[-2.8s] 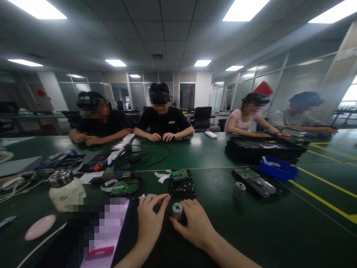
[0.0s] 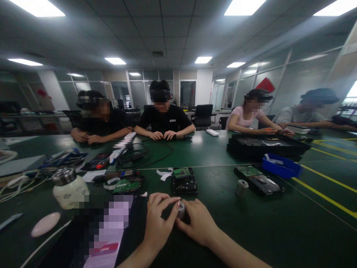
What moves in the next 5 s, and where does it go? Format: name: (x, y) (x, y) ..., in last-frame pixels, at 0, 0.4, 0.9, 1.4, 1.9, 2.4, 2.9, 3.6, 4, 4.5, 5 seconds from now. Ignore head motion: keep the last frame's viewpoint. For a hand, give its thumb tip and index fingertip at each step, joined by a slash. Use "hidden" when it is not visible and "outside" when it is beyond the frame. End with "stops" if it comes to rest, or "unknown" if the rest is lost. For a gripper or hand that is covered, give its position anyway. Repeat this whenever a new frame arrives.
left hand: (177, 204)/(180, 199) (180, 208)/(180, 203) (181, 210)/(180, 205) (180, 209)/(182, 202) (177, 204)/(179, 201) (164, 200)/(166, 199) (173, 201)/(177, 197) (178, 204)/(181, 200) (179, 205)/(181, 202) (181, 205)/(181, 205) (184, 211)/(184, 205)

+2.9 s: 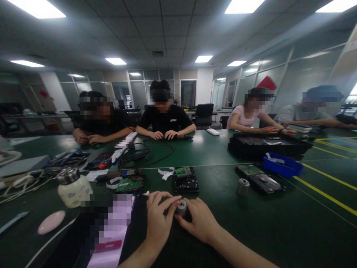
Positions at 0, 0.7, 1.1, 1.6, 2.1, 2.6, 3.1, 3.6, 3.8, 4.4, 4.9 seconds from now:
small silver metal cylinder: (181, 208) (183, 208) (183, 208) (183, 207) (184, 209) (183, 217) (183, 243) (185, 245) (185, 246) (185, 244) (186, 225)
left hand: (176, 200)/(179, 195) (180, 202)/(183, 198) (181, 203)/(183, 200) (183, 203)/(183, 204) (186, 209)/(186, 203) (184, 221)/(184, 211) (182, 251)/(183, 237) (189, 257)/(186, 238) (188, 254)/(187, 238) (187, 245)/(187, 236) (185, 220)/(185, 220)
right hand: (178, 216)/(180, 209) (179, 215)/(180, 207) (180, 215)/(180, 208) (181, 215)/(180, 204) (183, 216)/(183, 207) (179, 227)/(183, 216) (180, 254)/(184, 240) (185, 258)/(187, 245) (186, 257)/(187, 247) (185, 253)/(185, 244) (184, 234)/(183, 224)

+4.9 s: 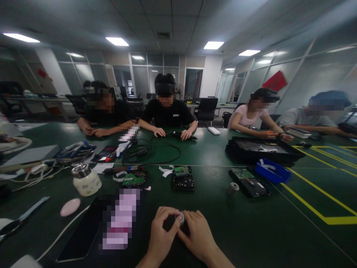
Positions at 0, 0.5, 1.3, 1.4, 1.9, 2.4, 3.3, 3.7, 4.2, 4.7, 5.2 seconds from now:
left hand: (180, 217)/(180, 216) (170, 214)/(172, 211) (179, 216)/(181, 214) (179, 215)/(181, 215) (180, 217)/(184, 215) (181, 218)/(185, 212) (170, 211)/(169, 206) (177, 218)/(180, 213) (181, 217)/(185, 211) (181, 218)/(185, 210) (181, 220)/(182, 215)

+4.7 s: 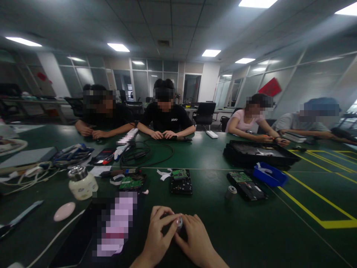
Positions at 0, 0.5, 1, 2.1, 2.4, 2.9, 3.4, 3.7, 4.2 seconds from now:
left hand: (178, 221)/(182, 213) (178, 224)/(180, 218) (179, 221)/(180, 218) (175, 218)/(178, 214) (177, 222)/(180, 218) (178, 222)/(183, 215) (175, 223)/(182, 213) (177, 218)/(181, 212) (163, 211)/(166, 207)

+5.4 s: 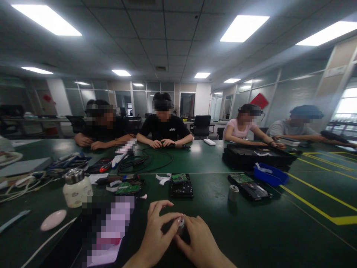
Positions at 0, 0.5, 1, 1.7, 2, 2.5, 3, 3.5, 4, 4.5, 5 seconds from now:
left hand: (178, 218)/(182, 211) (174, 214)/(177, 212) (169, 206)/(169, 204) (176, 216)/(179, 212) (180, 217)/(181, 215) (179, 219)/(182, 216) (165, 207)/(165, 208) (178, 212)/(179, 213) (181, 214)/(180, 217) (180, 218)/(183, 214) (181, 216)/(182, 211)

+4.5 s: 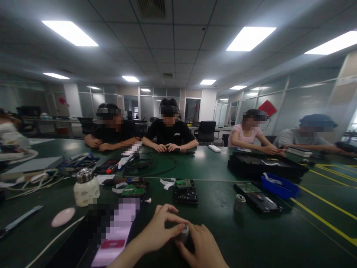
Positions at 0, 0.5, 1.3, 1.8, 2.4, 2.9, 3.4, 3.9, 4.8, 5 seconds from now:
left hand: (184, 226)/(187, 223) (185, 225)/(186, 219) (186, 226)/(189, 226) (184, 218)/(183, 220) (170, 216)/(170, 215) (183, 221)/(183, 224) (183, 226)/(187, 221) (184, 224)/(183, 226) (184, 227)/(186, 224) (181, 217)/(183, 218)

